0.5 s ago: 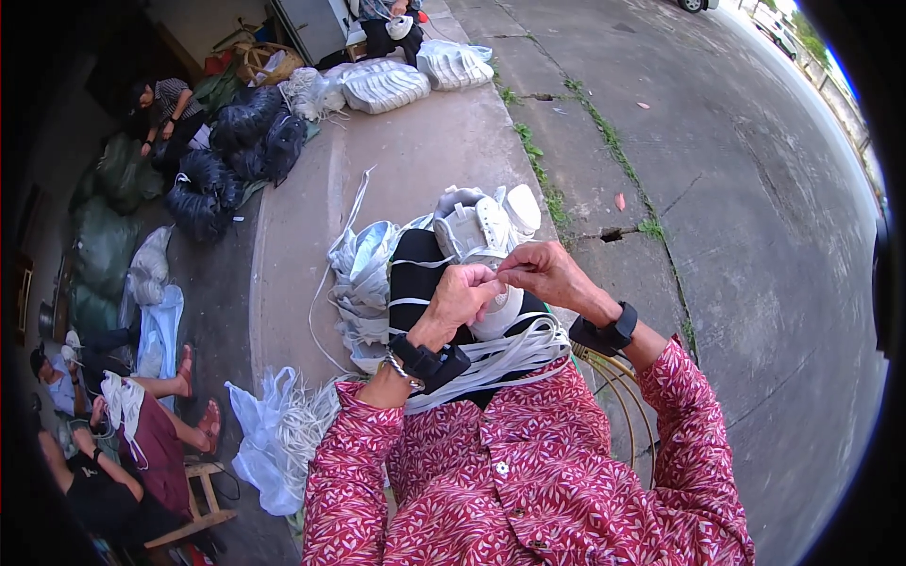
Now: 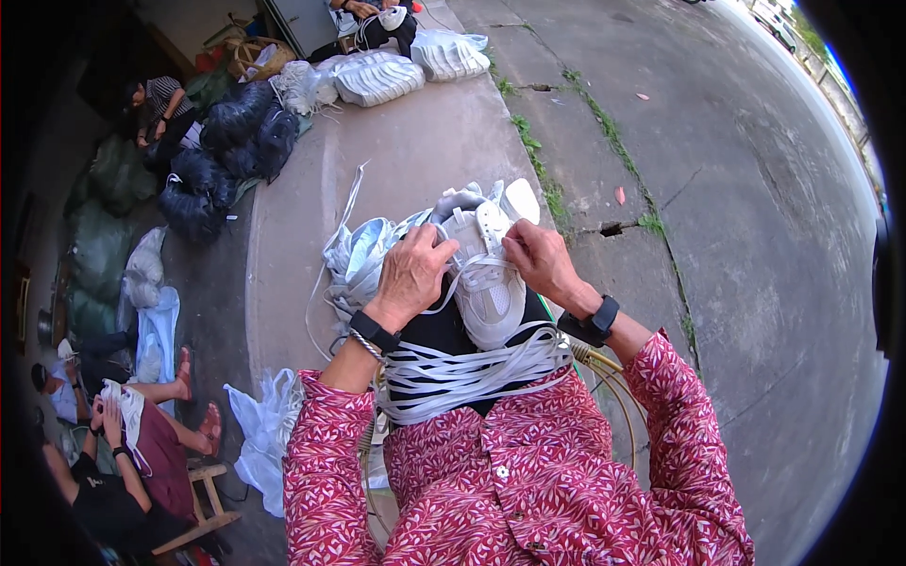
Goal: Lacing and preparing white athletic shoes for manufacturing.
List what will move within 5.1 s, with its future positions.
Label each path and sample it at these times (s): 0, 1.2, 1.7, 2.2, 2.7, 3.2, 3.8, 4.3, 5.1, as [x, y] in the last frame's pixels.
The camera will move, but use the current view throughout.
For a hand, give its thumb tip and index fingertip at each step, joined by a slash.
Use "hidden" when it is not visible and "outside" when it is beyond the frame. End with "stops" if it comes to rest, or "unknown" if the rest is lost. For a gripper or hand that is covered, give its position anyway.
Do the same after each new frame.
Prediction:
flat white shoelace: [467, 266] [480, 269] [491, 266] [452, 273] [478, 266] [480, 269] [481, 269] [479, 271] [454, 270]
left hand: [444, 267]/[452, 248] [480, 264]/[478, 265] [489, 254]/[488, 249] [444, 265]/[443, 263] [466, 254]/[463, 250] [465, 261]/[460, 260] [464, 258]/[460, 258] [464, 262]/[460, 254] [421, 275]/[418, 272]
right hand: [508, 242]/[515, 243] [516, 250]/[497, 234] [512, 252]/[506, 236] [461, 265]/[458, 259] [493, 247]/[487, 243] [493, 251]/[492, 245] [488, 247]/[488, 236] [486, 248]/[490, 242] [481, 238]/[479, 236]

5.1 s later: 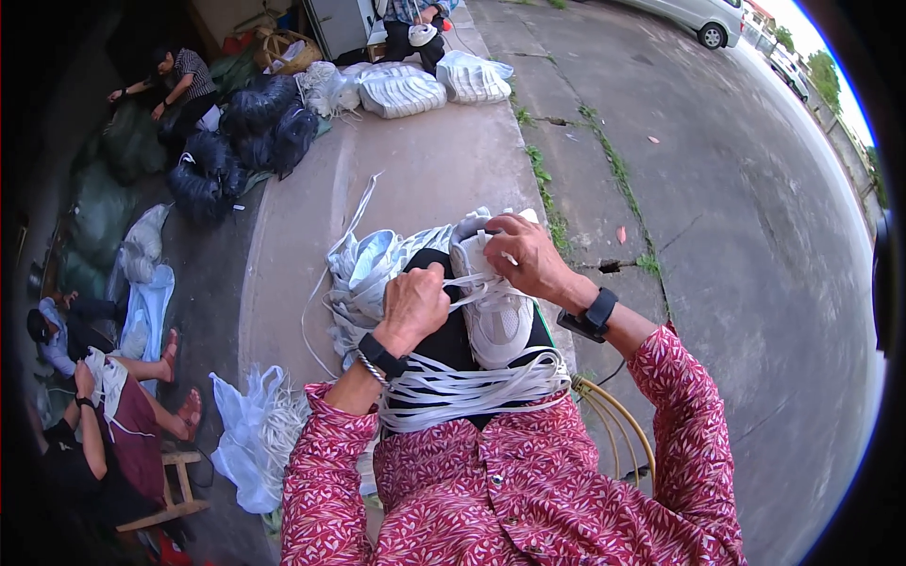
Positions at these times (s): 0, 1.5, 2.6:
white athletic shoe: [494, 294] [493, 291] [491, 275]
left hand: [435, 288]/[432, 285] [494, 316]/[495, 315] [496, 344]/[499, 335]
right hand: [496, 259]/[495, 258] [483, 223]/[472, 213] [404, 349]/[395, 337]

